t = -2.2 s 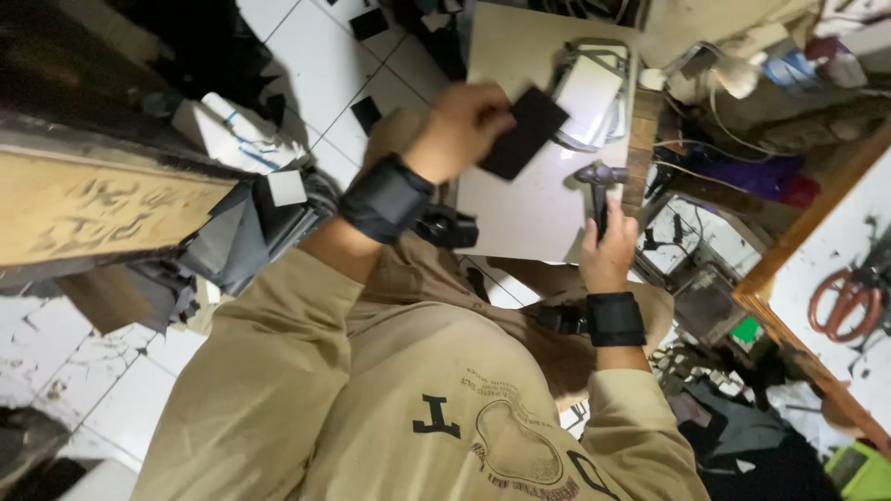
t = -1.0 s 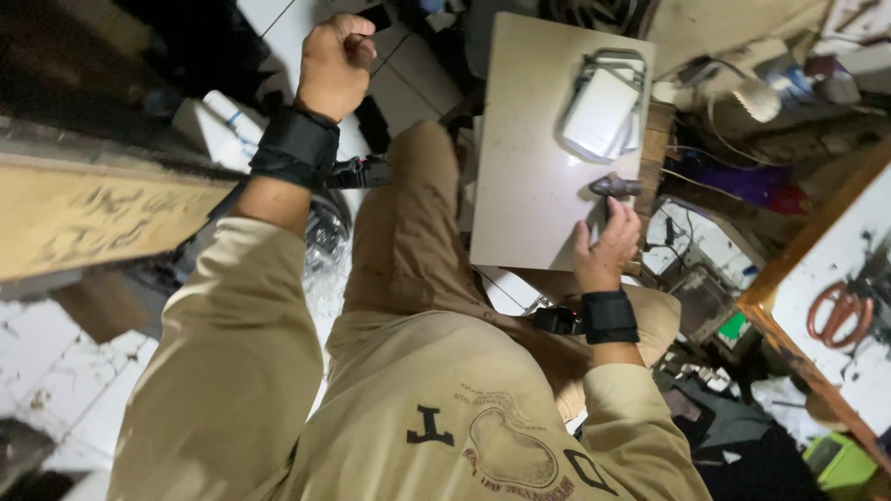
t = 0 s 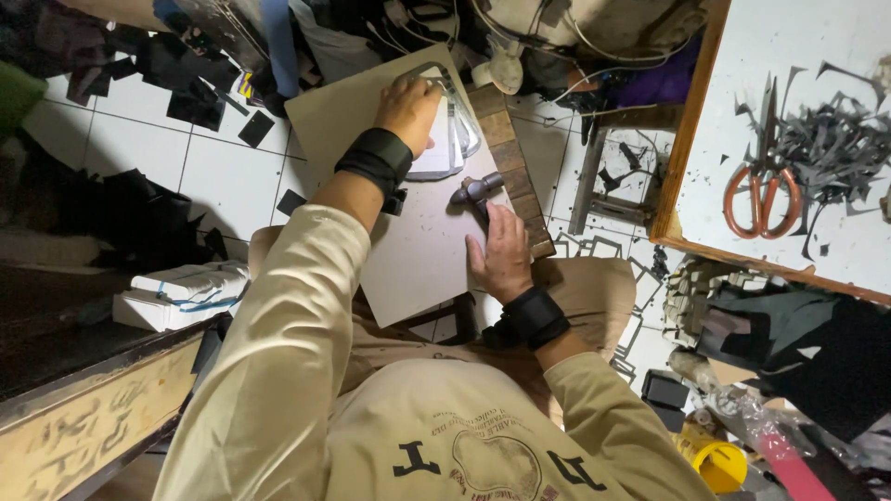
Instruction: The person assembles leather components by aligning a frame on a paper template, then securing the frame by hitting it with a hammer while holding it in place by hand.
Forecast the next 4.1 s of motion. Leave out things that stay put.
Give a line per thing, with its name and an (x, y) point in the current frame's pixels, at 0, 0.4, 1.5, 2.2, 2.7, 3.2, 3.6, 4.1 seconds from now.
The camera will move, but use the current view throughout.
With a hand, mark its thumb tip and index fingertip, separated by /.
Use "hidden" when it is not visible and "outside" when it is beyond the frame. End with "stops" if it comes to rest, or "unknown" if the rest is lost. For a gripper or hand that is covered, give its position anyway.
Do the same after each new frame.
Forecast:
black leather piece with white card backing: (434, 139) (437, 158) (437, 263) (431, 271) stops
left hand: (429, 144)/(439, 89) (416, 144)/(406, 137) (418, 237)/(414, 228) (426, 230)/(419, 231) (428, 262)/(425, 247) (431, 272)/(424, 262) (431, 271)/(425, 250) (433, 271)/(428, 247)
right hand: (469, 239)/(491, 202) (467, 236)/(488, 202) (468, 219)/(466, 207) (431, 244)/(436, 241) (434, 236)/(436, 230) (438, 240)/(429, 234) (446, 241)/(434, 233) (447, 249)/(433, 237)

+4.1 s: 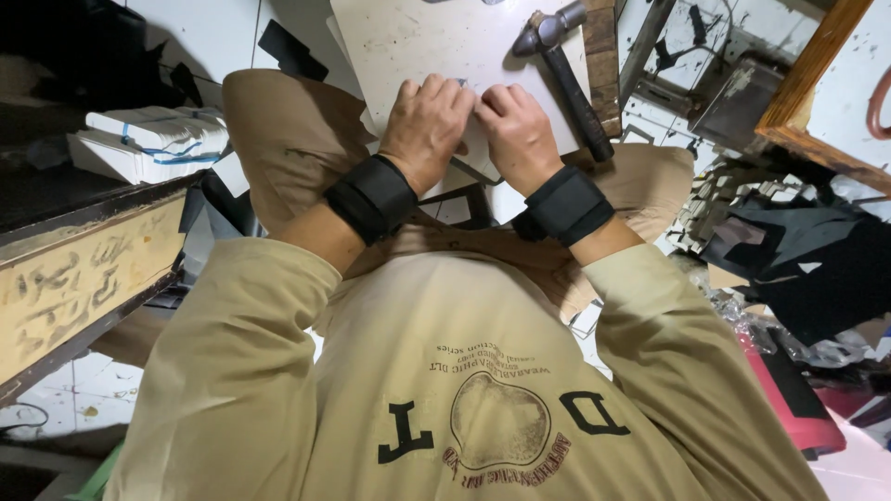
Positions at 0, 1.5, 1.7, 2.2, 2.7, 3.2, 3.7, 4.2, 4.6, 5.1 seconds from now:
black leather piece with white card backing: (472, 143) (474, 141) (478, 141) (482, 139) (449, 134) (458, 131) (462, 136) (459, 135) (456, 129) (445, 133)
left hand: (464, 145)/(462, 111) (453, 121)/(451, 113) (453, 133)/(452, 125) (475, 118)/(476, 115) (447, 126)/(435, 107) (456, 147)/(448, 121) (461, 144)/(453, 115) (459, 141)/(467, 89) (459, 141)/(473, 87) (452, 112)/(445, 77)
right hand: (488, 116)/(471, 97) (513, 141)/(497, 124) (515, 136)/(499, 124) (508, 141)/(501, 124) (482, 112)/(489, 111) (473, 95)/(472, 82) (487, 108)/(469, 78) (496, 116)/(479, 90) (499, 116)/(482, 95) (483, 119)/(490, 86)

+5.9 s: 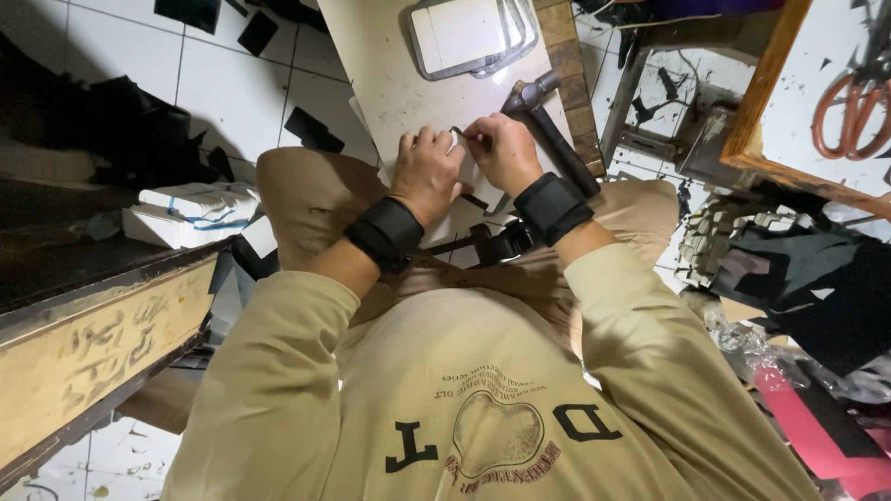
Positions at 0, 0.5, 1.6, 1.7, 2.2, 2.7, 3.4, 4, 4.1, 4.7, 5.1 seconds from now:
left hand: (463, 189)/(457, 150) (467, 188)/(464, 150) (468, 185)/(477, 151) (468, 189)/(477, 152) (468, 175)/(483, 157) (469, 181)/(476, 155) (463, 182)/(474, 143) (467, 169)/(471, 167) (467, 169)/(472, 165) stops
right hand: (470, 142)/(468, 135) (485, 162)/(476, 152) (498, 164)/(488, 154) (500, 167)/(492, 160) (499, 167)/(499, 162) (505, 175)/(483, 156) (490, 162)/(497, 156) (498, 164)/(496, 155) (502, 168)/(493, 157) (496, 153)/(504, 153) (507, 163)/(497, 152)

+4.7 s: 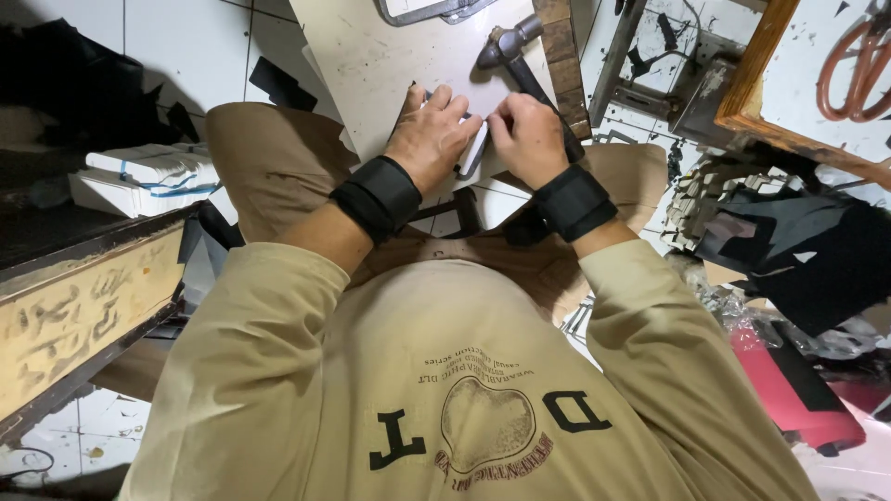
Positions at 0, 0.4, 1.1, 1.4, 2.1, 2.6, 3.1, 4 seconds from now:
black leather piece with white card backing: (462, 139) (460, 138) (444, 124) (432, 115) (458, 66) (452, 65) (456, 64) (447, 137)
left hand: (456, 133)/(469, 126) (458, 133)/(465, 127) (453, 144)/(453, 141) (441, 168)/(437, 162) (414, 65)/(410, 31) (414, 70)/(407, 40) (422, 75)/(412, 50) (450, 116)/(430, 107)
right hand: (487, 118)/(496, 117) (500, 130)/(489, 118) (503, 145)/(476, 123) (502, 133)/(474, 114) (486, 76)/(482, 69) (485, 77)/(501, 35) (485, 78)/(501, 39) (466, 104)/(460, 100)

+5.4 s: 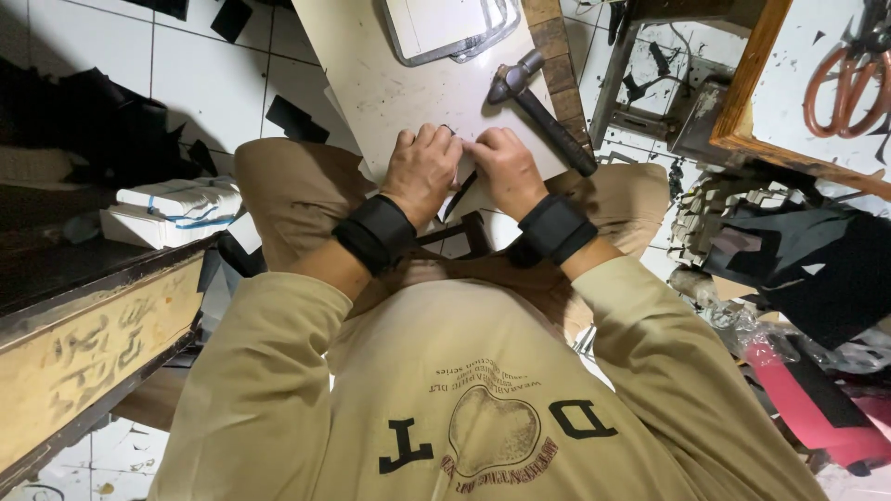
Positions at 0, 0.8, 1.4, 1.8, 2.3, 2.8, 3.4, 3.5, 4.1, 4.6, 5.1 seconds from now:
black leather piece with white card backing: (454, 178) (448, 167) (430, 143) (426, 139) (426, 140) (425, 142) (421, 142) stops
left hand: (454, 179)/(454, 150) (452, 177)/(459, 148) (439, 162)/(443, 156) (437, 162)/(440, 153) (448, 170)/(447, 153) (450, 168)/(448, 150) (449, 165)/(447, 151) (448, 161)/(450, 159) (449, 166)/(453, 167) stops
right hand: (481, 160)/(467, 144) (484, 163)/(473, 153) (471, 161)/(466, 154) (473, 179)/(464, 164) stops

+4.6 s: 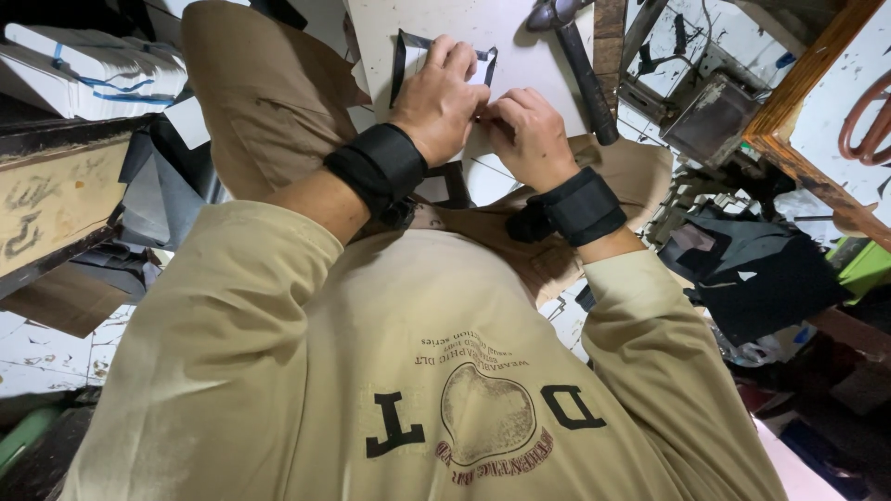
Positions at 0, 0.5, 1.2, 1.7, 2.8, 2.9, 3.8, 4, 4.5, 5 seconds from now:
black leather piece with white card backing: (444, 72) (441, 77) (442, 70) (437, 66) (434, 67) (435, 63) (429, 62) stops
left hand: (470, 117)/(471, 115) (469, 114)/(479, 118) (458, 103)/(469, 83) (453, 110)/(460, 88) (455, 95)/(462, 85) (451, 93)/(464, 80) (452, 113)/(458, 87) (452, 103)/(469, 75) (451, 111)/(459, 81) (455, 110)/(468, 73)
right hand: (493, 125)/(490, 116) (492, 129)/(493, 118) (475, 113)/(485, 110) (478, 132)/(475, 123) (464, 122)/(475, 117) (466, 130)/(472, 119) (470, 125)/(463, 117) stops

